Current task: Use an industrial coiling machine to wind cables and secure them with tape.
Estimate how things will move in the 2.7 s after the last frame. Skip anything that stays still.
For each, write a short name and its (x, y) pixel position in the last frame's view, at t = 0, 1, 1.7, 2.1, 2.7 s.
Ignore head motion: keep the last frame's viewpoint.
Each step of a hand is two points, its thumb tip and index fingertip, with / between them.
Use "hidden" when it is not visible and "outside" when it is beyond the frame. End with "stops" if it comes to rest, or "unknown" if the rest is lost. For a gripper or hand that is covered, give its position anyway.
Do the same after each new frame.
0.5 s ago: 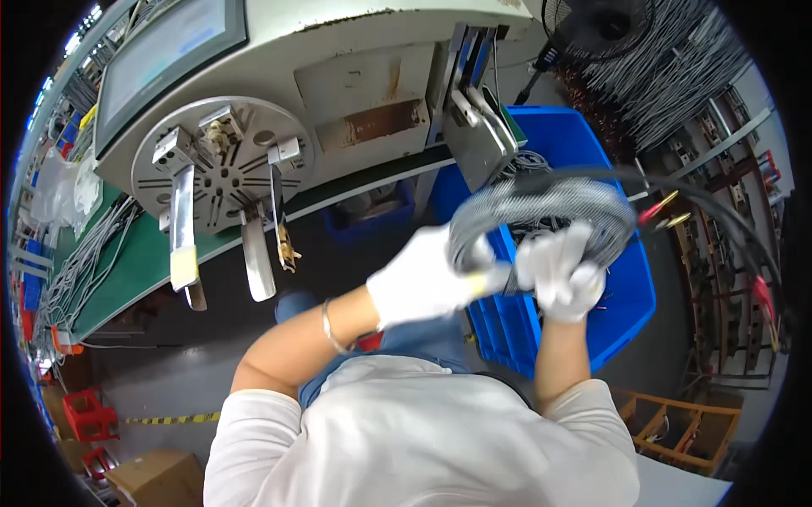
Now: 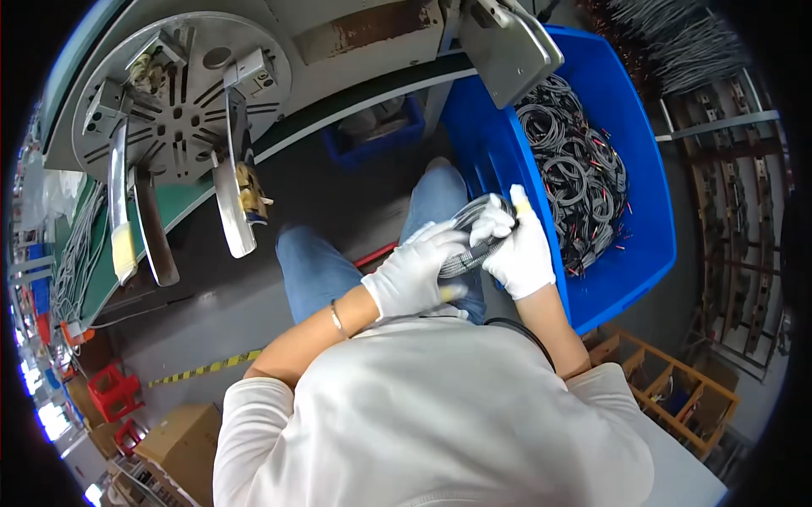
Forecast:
coiled grey cable: (472, 236) (415, 205) (419, 197) (415, 207) (452, 231)
left hand: (459, 278)/(461, 238) (440, 243)/(428, 230) (439, 240)/(434, 227) (425, 232)/(416, 221) (432, 245)/(426, 229)
right hand: (516, 187)/(506, 203) (454, 227)/(469, 224) (462, 220)/(461, 243) (448, 232)/(463, 221) (463, 238)/(475, 231)

